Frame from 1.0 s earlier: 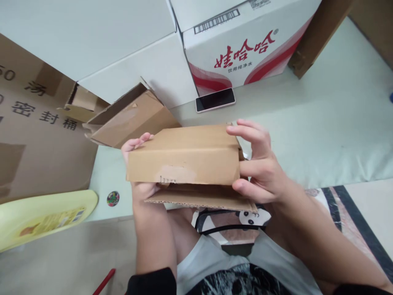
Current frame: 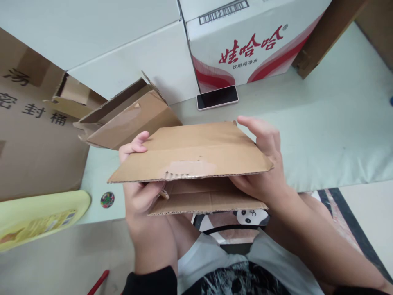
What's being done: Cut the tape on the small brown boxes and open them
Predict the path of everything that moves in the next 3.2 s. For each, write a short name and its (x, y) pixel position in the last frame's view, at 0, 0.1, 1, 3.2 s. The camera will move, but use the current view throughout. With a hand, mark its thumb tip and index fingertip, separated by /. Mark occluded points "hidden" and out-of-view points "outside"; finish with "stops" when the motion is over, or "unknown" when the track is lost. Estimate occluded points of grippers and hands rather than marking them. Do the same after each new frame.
small brown cardboard box: (193, 164) (192, 163) (181, 175) (183, 164)
left hand: (167, 184)/(142, 152) (166, 182)/(142, 151) (145, 176)/(128, 153) unknown
right hand: (221, 159)/(224, 146) (223, 159)/(227, 154) (261, 134)/(255, 132) (249, 127)/(245, 128)

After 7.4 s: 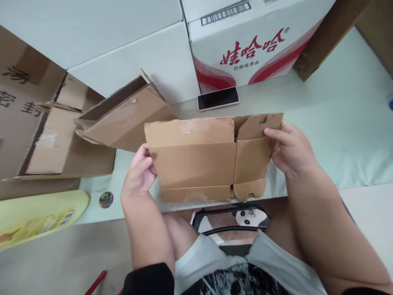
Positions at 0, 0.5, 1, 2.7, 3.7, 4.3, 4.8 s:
small brown cardboard box: (209, 160) (202, 142) (182, 103) (353, 8) stops
small brown cardboard box: (123, 115) (123, 115) (123, 115) (123, 115) (140, 171) (182, 163) (195, 150)
left hand: (149, 159)/(153, 148) (152, 149)/(142, 142) (131, 148)/(125, 144) (159, 145)/(164, 156) (111, 170)/(114, 160) (154, 155)/(163, 151) (162, 146)/(161, 138)
right hand: (260, 129)/(260, 121) (254, 131)/(257, 128) (291, 118)/(260, 123) unknown

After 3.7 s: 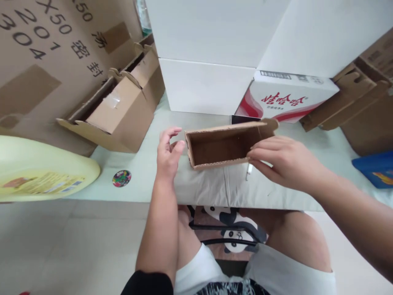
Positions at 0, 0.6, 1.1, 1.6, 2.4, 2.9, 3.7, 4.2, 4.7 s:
small brown cardboard box: (226, 145) (247, 151) (238, 150) (257, 147) (255, 150) (255, 150) (251, 138) (257, 130) (252, 143)
left hand: (184, 141)/(180, 135) (213, 142)/(213, 143) (215, 138)/(211, 133) (221, 133)/(209, 131) (234, 150)/(224, 146) (236, 163)/(229, 152) (229, 154)/(211, 131) (228, 141)/(225, 148) (228, 151)/(222, 145)
right hand: (249, 160)/(247, 164) (267, 159)/(264, 167) (272, 155)/(269, 147) (276, 161)/(269, 144) (274, 157)/(269, 145) (272, 154)/(266, 149) (282, 140)/(270, 135) (286, 139)/(267, 129) (269, 145)/(263, 132)

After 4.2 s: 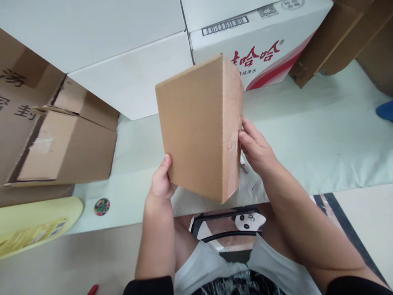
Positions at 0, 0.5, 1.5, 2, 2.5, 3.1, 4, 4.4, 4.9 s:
small brown cardboard box: (200, 129) (211, 141) (198, 151) stops
left hand: (169, 154)/(182, 155) (188, 157)/(188, 148) (183, 163)/(175, 139) (186, 160)/(185, 146) stops
right hand: (237, 133)/(225, 117) (231, 138)/(225, 119) (213, 166)/(202, 139) (214, 161)/(203, 142) stops

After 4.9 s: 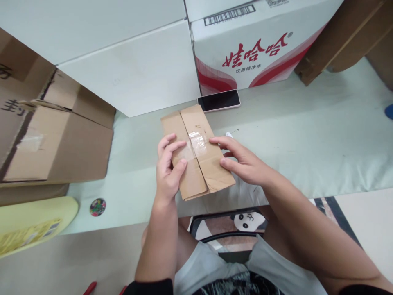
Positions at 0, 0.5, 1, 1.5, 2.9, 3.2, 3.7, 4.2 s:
small brown cardboard box: (196, 152) (196, 151) (197, 151) (198, 173) (207, 175) (208, 176) (206, 176) (204, 175)
white utility knife: (229, 135) (229, 135) (229, 135) (229, 135) (269, 178) (274, 179) (267, 197) (254, 202)
left hand: (187, 160)/(185, 145) (187, 160)/(184, 146) (187, 159)/(185, 146) (163, 150)/(150, 140) (172, 149)/(167, 144) (174, 151)/(170, 146) stops
right hand: (216, 162)/(206, 143) (215, 161)/(206, 142) (215, 163)/(205, 142) (220, 183)/(203, 165) (253, 176)/(223, 164) (231, 174)/(232, 177) (234, 185)/(234, 190) (233, 191)/(238, 198)

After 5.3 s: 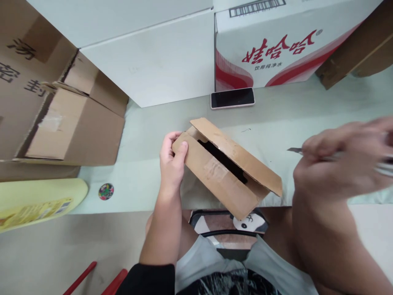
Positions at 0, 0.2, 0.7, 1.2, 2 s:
white utility knife: (338, 157) (257, 135) hidden hidden hidden
right hand: (238, 150)/(240, 145) (240, 147)/(241, 141) (244, 147)/(242, 142) (247, 144)/(241, 144) (249, 145)/(243, 147)

